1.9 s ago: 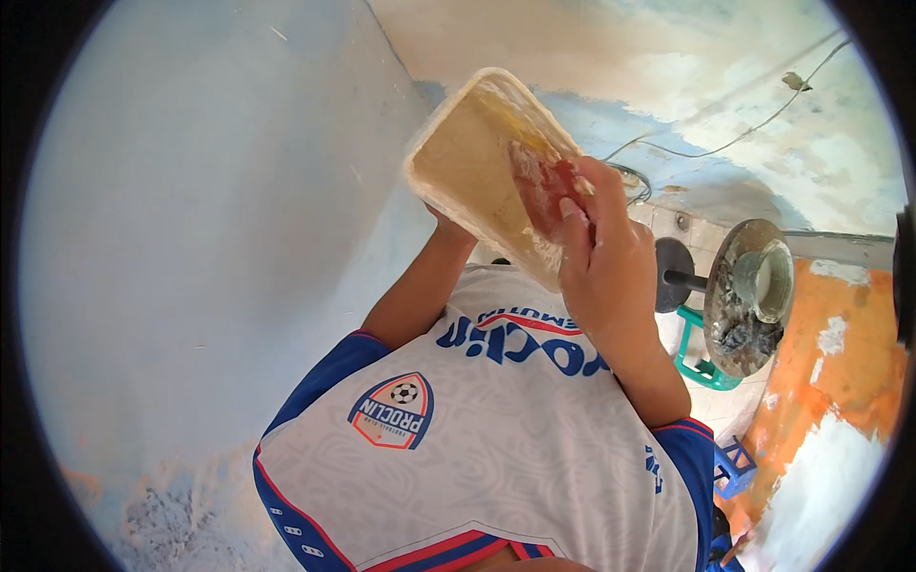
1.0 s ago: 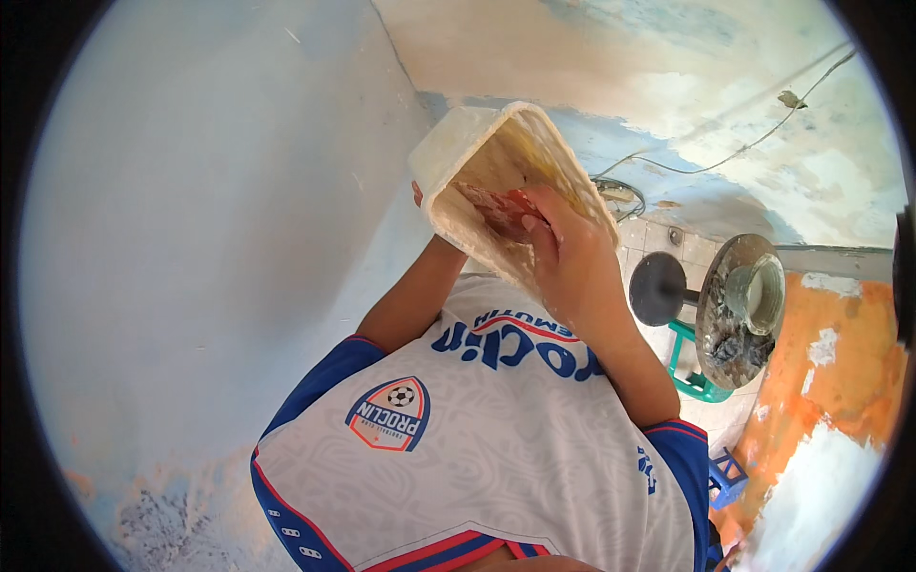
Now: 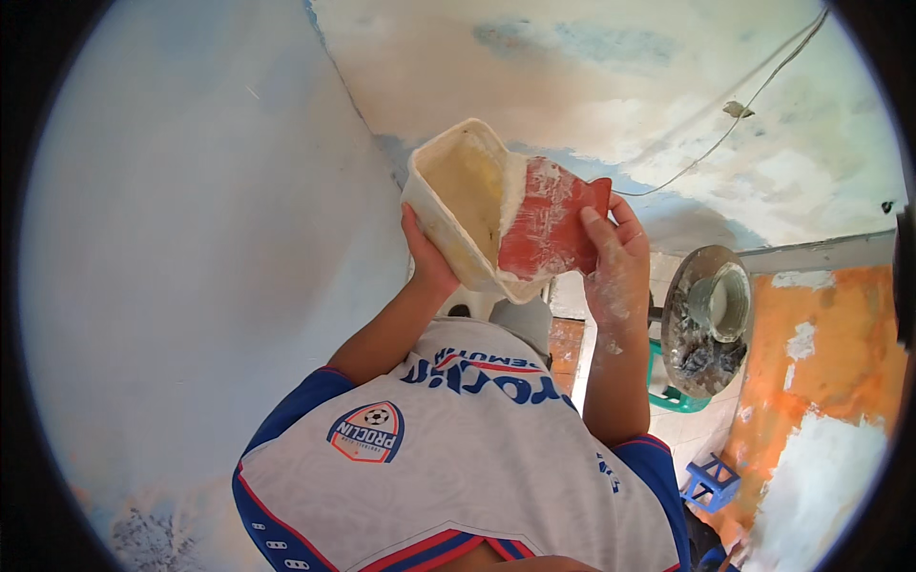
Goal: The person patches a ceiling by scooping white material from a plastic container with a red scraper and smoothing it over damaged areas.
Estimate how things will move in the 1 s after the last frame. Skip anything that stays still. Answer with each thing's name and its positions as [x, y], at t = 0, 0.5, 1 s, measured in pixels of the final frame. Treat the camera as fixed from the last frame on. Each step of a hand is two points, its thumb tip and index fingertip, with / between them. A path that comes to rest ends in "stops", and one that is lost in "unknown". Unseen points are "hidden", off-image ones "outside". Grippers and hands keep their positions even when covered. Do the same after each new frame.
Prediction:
white plastic container: [469, 204] [504, 189] [506, 171]
red scraper: [551, 219] [596, 155] [595, 129]
left hand: [400, 202]/[453, 176] [430, 184]/[483, 164] [439, 170]/[486, 150]
right hand: [588, 210]/[585, 190] [616, 157]/[618, 135] [624, 128]/[612, 108]

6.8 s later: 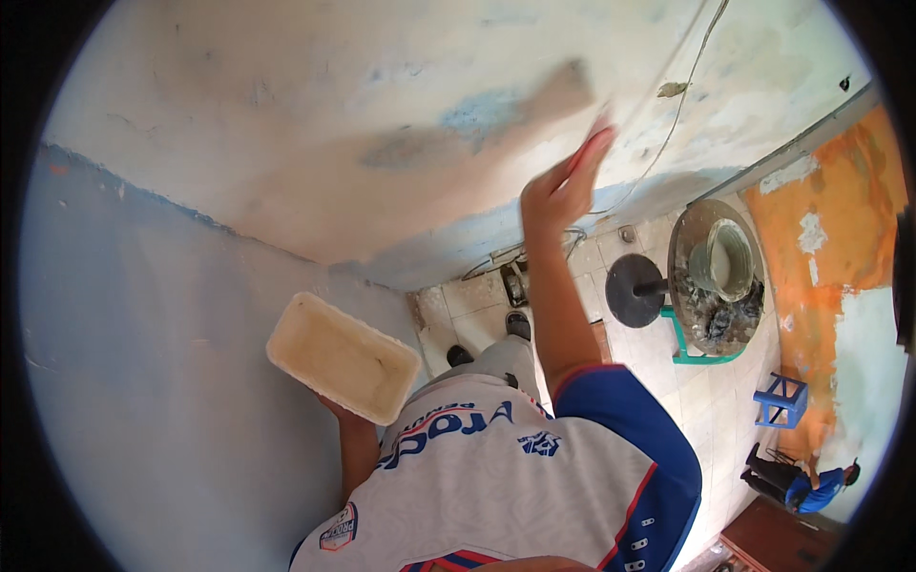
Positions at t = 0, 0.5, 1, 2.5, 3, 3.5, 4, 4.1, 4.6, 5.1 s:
white plastic container: hidden hidden [351, 334] [435, 273] [436, 257] [476, 265] [482, 283] [480, 283] [443, 269] [439, 273]
red scraper: [593, 136] [598, 137] [507, 190] [575, 291] [563, 288] [553, 276] [559, 254] [563, 242] [519, 273] [538, 295]
right hand: [574, 152]/[604, 127] [586, 152]/[616, 129] [524, 216]/[522, 203] [607, 257]/[581, 222] [583, 256]/[550, 230] [571, 239]/[545, 213] [580, 219]/[555, 202] [585, 219]/[560, 202] [534, 263]/[521, 239] [549, 291]/[535, 266]

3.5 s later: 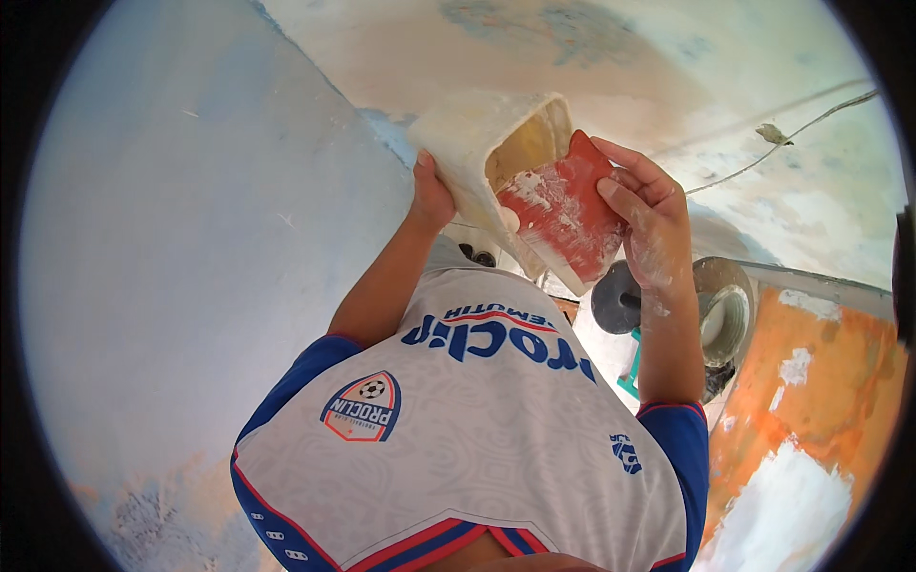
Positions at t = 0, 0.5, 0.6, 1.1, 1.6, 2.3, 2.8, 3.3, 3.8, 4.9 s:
white plastic container: [491, 164] [488, 189] [486, 189] [457, 158] [451, 159] [420, 155] [355, 177] [331, 204] [337, 211] [338, 217]
red scraper: [563, 210] [579, 196] [589, 188] [530, 189] [536, 223] [537, 190] [598, 81] [570, 61] [605, 59] [594, 46]
left hand: [414, 151]/[462, 121] [430, 153]/[466, 144] [418, 152]/[460, 145] [398, 142]/[459, 133] [385, 139]/[447, 130] [364, 146]/[415, 132] [318, 167]/[363, 145] [305, 192]/[345, 171] [311, 195]/[351, 175] [308, 207]/[346, 186]
right hand: [601, 183]/[588, 145] [619, 174]/[602, 147] [624, 178]/[607, 151] [550, 186]/[549, 158] [550, 225]/[549, 194] [560, 206]/[567, 181] [568, 95]/[607, 83] [530, 82]/[558, 60] [568, 83]/[599, 54] [557, 70]/[580, 40]

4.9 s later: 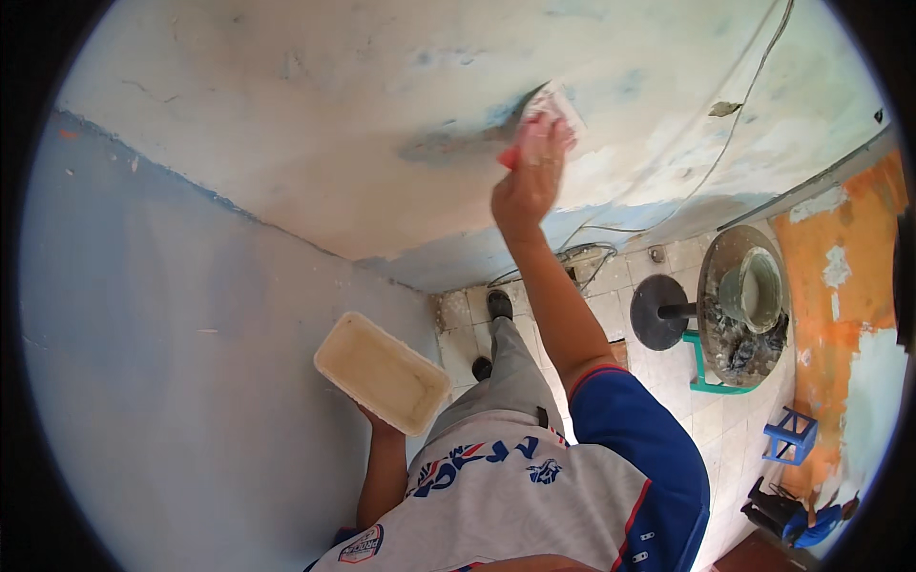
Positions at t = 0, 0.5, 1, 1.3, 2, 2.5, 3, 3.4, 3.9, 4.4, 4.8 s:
white plastic container: [381, 373] [388, 372] [396, 371] [396, 365] [394, 351] [424, 315] [480, 288] [562, 309] [612, 326] [593, 309] [604, 309]
red scraper: [544, 124] [505, 134] [479, 186] [502, 142] [502, 218] [492, 329] [569, 333] [736, 298] [719, 244] [742, 183] [702, 248]
right hand: [522, 164]/[531, 127] [491, 170]/[489, 133] [478, 223]/[471, 193] [495, 179]/[493, 143] [516, 233]/[524, 208] [543, 321]/[539, 304] [628, 320]/[613, 340] [762, 310]/[759, 303] [755, 241]/[741, 242] [778, 187]/[757, 177] [734, 227]/[710, 223]

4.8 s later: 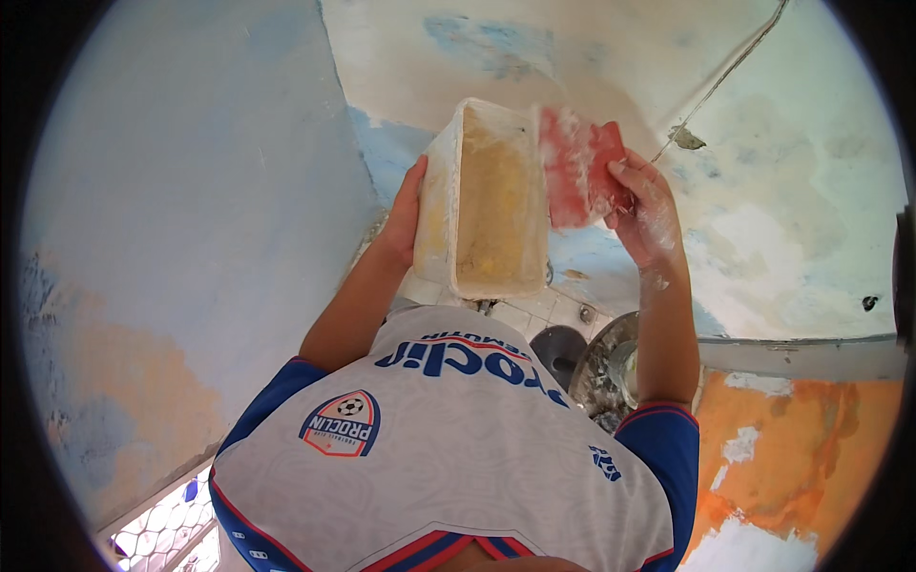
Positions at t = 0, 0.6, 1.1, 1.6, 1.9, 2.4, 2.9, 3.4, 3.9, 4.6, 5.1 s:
white plastic container: [484, 200] [494, 195] [485, 214] [481, 219] [439, 214] [397, 208] [388, 204] [392, 195] [389, 200] [380, 178] [384, 159]
red scraper: [580, 167] [578, 211] [624, 223] [589, 139] [587, 136] [534, 178] [478, 145] [448, 191] [466, 173] [428, 186] [417, 184]
left hand: [423, 158]/[472, 169] [428, 158]/[479, 165] [414, 169]/[468, 176] [421, 156]/[475, 170] [381, 142]/[434, 151] [355, 134]/[401, 148] [352, 129]/[398, 149] [354, 116]/[400, 137] [356, 125]/[397, 145] [343, 108]/[383, 123] [340, 91]/[385, 106]
right hand: [616, 164]/[597, 155] [609, 209]/[592, 186] [651, 227]/[641, 200] [622, 156]/[619, 150] [617, 155]/[620, 148] [567, 190]/[593, 139] [510, 149]/[497, 95] [476, 186]/[454, 135] [497, 161]/[489, 117] [452, 171]/[442, 133] [445, 163]/[429, 129]

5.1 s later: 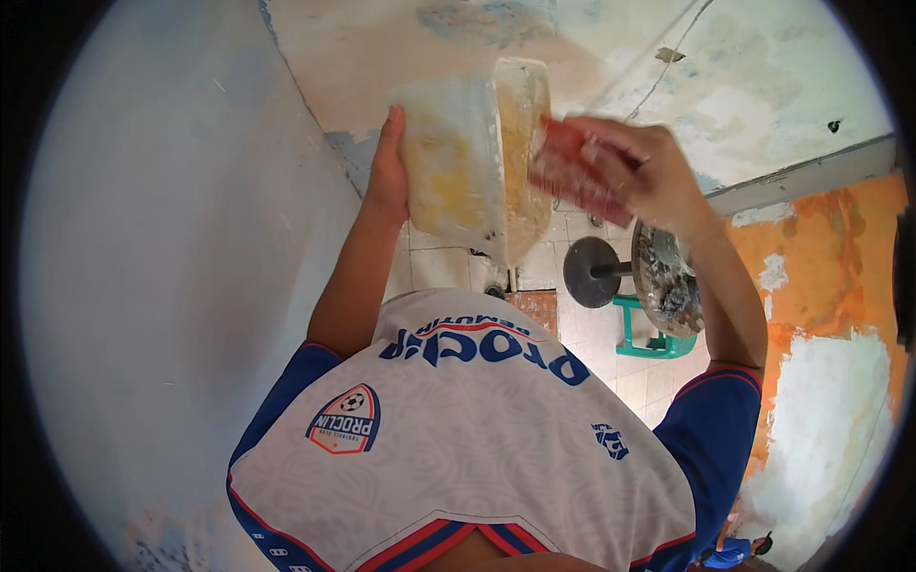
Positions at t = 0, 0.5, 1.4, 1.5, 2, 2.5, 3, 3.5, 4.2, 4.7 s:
white plastic container: [475, 160] [473, 170] [466, 159] [466, 161] [461, 166] [462, 175] [453, 199] [426, 217] [361, 277] [351, 337]
red scraper: [577, 172] [561, 122] [533, 184] [532, 179] [521, 207] [510, 219] [507, 237] [500, 233] [484, 173] [511, 152]
left hand: [390, 107]/[443, 108] [402, 106]/[449, 111] [389, 97]/[436, 101] [388, 96]/[436, 101] [388, 102]/[433, 104] [429, 120]/[463, 134] [418, 159]/[449, 168] [379, 203]/[412, 197] [306, 275]/[338, 259] [293, 339]/[324, 318]
right hand: [595, 148]/[568, 121] [590, 102]/[572, 69] [541, 172]/[521, 140] [539, 170]/[518, 138] [526, 189]/[507, 165] [514, 189]/[498, 172] [524, 206]/[506, 197] [523, 233]/[511, 214] [492, 181]/[497, 167] [480, 162]/[531, 140]

